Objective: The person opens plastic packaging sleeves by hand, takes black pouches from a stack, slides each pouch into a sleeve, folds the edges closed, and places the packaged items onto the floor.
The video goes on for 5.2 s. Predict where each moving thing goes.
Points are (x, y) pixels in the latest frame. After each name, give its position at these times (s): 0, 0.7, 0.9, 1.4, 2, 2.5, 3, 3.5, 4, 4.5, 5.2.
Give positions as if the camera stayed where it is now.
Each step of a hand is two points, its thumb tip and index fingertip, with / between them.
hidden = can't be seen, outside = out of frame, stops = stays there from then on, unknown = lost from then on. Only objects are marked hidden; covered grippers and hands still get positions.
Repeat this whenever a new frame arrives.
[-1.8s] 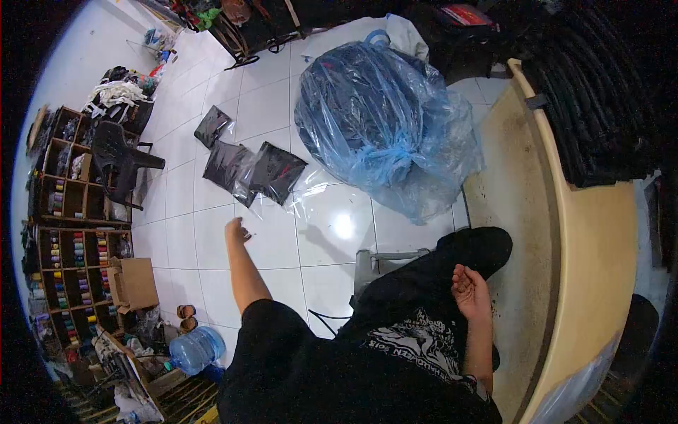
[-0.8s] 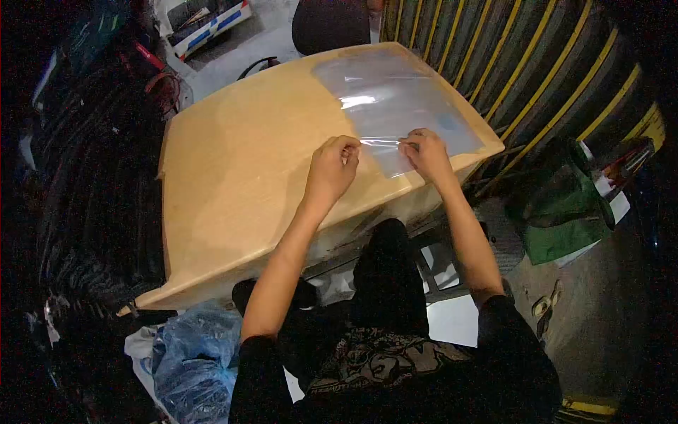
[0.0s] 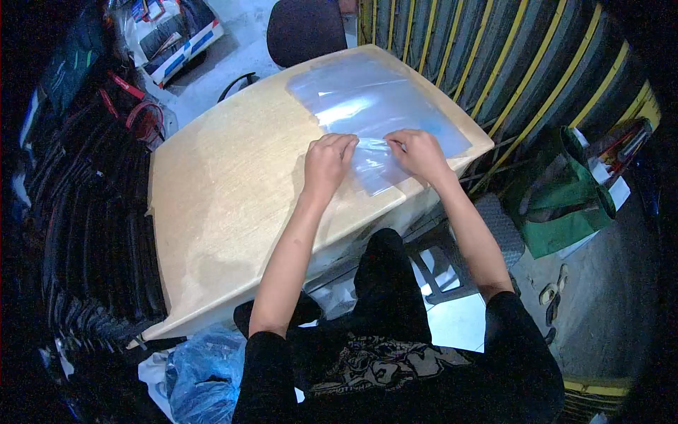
clear plastic sleeve: (379, 117) (378, 125) (381, 120) (384, 138) (260, 132) (226, 179) (225, 201) (226, 209) (213, 230) (199, 256) (239, 223)
left hand: (354, 145)/(353, 138) (357, 146)/(354, 132) (382, 113)/(377, 104) (352, 53)/(347, 49) (181, 98)/(177, 88) (228, 243)/(196, 233) (218, 271)/(178, 254) (236, 214)/(232, 207) (160, 149)/(179, 137) (151, 164)/(138, 173) (232, 112)/(204, 83)
right hand: (392, 146)/(391, 139) (391, 109)/(391, 109) (387, 97)/(389, 97) (452, 205)/(446, 199) (317, 181)/(314, 152) (246, 241)/(239, 239) (230, 209)/(227, 199) (208, 264)/(199, 258) (255, 330)/(232, 329) (292, 359)/(272, 361) (273, 283)/(271, 248)

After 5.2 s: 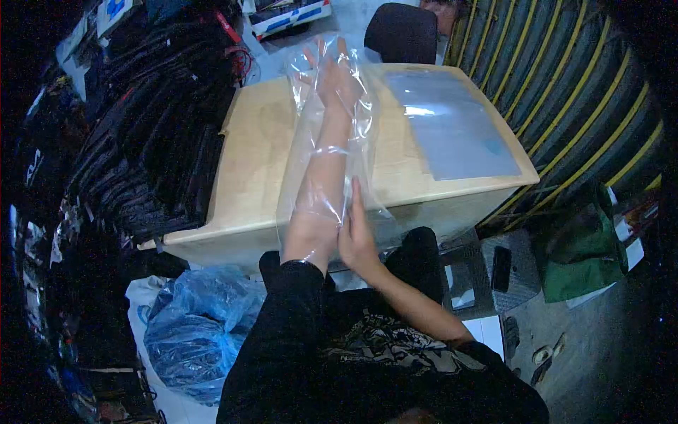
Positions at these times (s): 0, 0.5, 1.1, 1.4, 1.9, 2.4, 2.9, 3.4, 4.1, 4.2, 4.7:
clear plastic sleeve: (331, 154) (330, 151) (332, 162) (338, 167) (340, 163) (332, 128) (231, 150) stops
black ViewSonic pouch: (97, 136) (97, 136) (97, 136) (97, 136) (97, 136) (97, 136) (97, 136) (89, 148) (96, 186) (95, 228) (146, 234)
left hand: (349, 72)/(338, 39) (326, 76)/(305, 51) (284, 99)/(267, 88) (286, 89)/(277, 79) (323, 77)/(301, 69) (332, 104)/(316, 100) (274, 248)/(288, 241) (137, 252)/(144, 235) (71, 233)/(71, 225) (77, 267)/(75, 255) (116, 264)/(100, 253)
right hand: (343, 212)/(354, 181) (350, 62)/(351, 58) (351, 80)/(367, 80) (364, 85)/(375, 77) (338, 111)/(351, 93) (318, 97)/(354, 86) (289, 240)/(283, 226) (103, 168)/(105, 145) (104, 248)/(91, 230) (100, 223)/(81, 184) (168, 207)/(167, 177)

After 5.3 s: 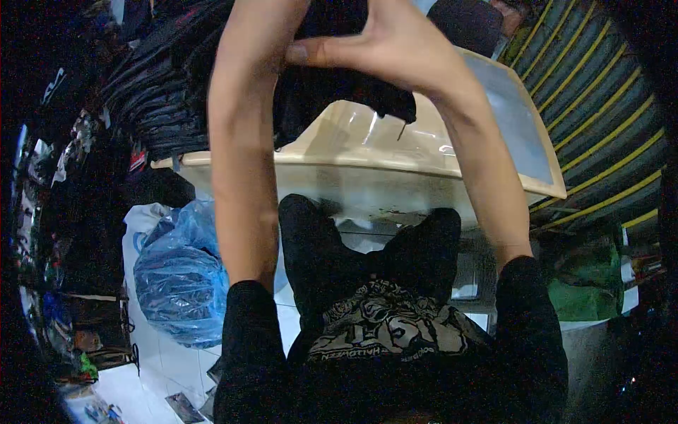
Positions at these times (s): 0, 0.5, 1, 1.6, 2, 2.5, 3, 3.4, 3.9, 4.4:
clear plastic sleeve: (392, 132) (410, 99) (405, 98) (407, 91) (407, 93) (406, 96) (405, 94) (411, 94) (426, 82) (431, 70)
black ViewSonic pouch: (334, 69) (559, 136) (532, 203) (469, 223) (447, 223) (443, 238) (441, 241) (440, 238) (438, 181) (464, 159)
right hand: (294, 33)/outside (600, 99)/(593, 92) (546, 242)/(553, 195) (509, 262)/(486, 218) (484, 257)/(459, 217) (475, 272)/(451, 231) (472, 277)/(450, 240) (475, 273)/(453, 231) (466, 216)/(457, 150) (459, 154)/(481, 110)

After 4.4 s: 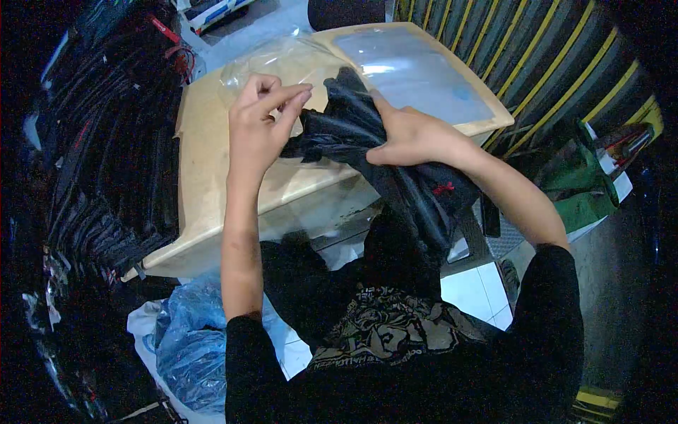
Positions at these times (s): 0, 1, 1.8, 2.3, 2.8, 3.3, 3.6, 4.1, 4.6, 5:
clear plastic sleeve: (297, 90) (282, 100) (299, 92) (298, 124) (299, 130) (312, 147) (310, 147) (315, 152) (305, 148) (303, 153)
black ViewSonic pouch: (381, 154) (326, 156) (319, 121) (295, 120) (286, 108) (295, 112) (295, 116) (302, 125) (291, 118) (292, 131)
left hand: (308, 99)/(308, 87) (312, 141)/(309, 139) (339, 124)/(340, 115) (355, 184)/(361, 166) (345, 221)/(344, 200) (275, 92)/(260, 83) (275, 95)/(260, 88) (268, 82)/(255, 82) (272, 117)/(257, 101) (263, 187)/(239, 169)
right hand: (372, 154)/(380, 92) (415, 156)/(418, 137) (363, 150)/(377, 118) (329, 131)/(314, 141) (320, 206)/(309, 205) (300, 96)/(308, 74) (302, 97)/(309, 80) (294, 70)/(303, 61) (313, 114)/(312, 90) (362, 142)/(367, 118)

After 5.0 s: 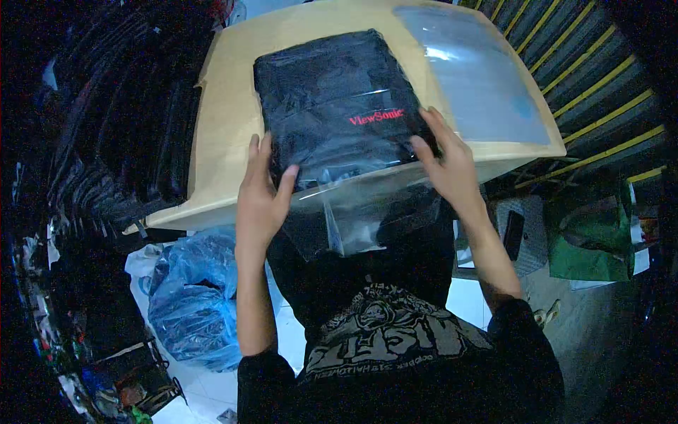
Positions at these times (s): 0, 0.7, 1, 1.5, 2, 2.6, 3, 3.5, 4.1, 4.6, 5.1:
clear plastic sleeve: (344, 138) (346, 162) (345, 156) (347, 165) (339, 164) (263, 387) (292, 367) (251, 422) (215, 423) hidden hidden
black ViewSonic pouch: (337, 108) (338, 127) (337, 123) (337, 129) (332, 142) (238, 378) (281, 370) (246, 420) (213, 419) hidden hidden
left hand: (289, 169)/(264, 141) (291, 222)/(293, 228) (281, 215)/(287, 221) (277, 212)/(288, 221) (281, 236)/(288, 237) outside (283, 393)/(285, 388) outside (271, 375)/(272, 379) (384, 220)/(382, 217) (437, 107)/(444, 90)
right hand: (417, 142)/(428, 114) (429, 196)/(426, 202) (423, 191)/(429, 205) (422, 194)/(415, 206) (425, 210)/(418, 217) (267, 360)/(259, 352) (297, 333)/(299, 334) (278, 292)/(278, 289) (317, 275)/(311, 274) (468, 127)/(471, 104) (477, 114)/(476, 112)

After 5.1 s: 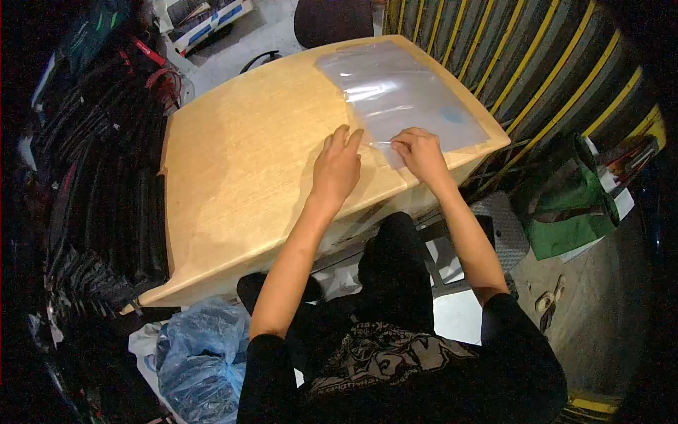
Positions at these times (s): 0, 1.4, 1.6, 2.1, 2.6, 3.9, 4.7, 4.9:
clear plastic sleeve: (400, 101) (241, 176) (243, 176) (255, 190) (249, 176) (318, 140) (292, 117) (297, 128)
left hand: (356, 152)/(358, 134) (258, 235)/(261, 225) (244, 226)/(254, 226) (278, 223)/(276, 206) (339, 290)/(350, 264) (296, 190)/(270, 168) outside outside
right hand: (397, 144)/(397, 142) (280, 217)/(273, 196) (290, 225)/(282, 220) (306, 233)/(290, 210) (270, 101)/(244, 119) (310, 6)/(296, 7) (331, 18)/(320, 29) (290, 45)/(329, 28)

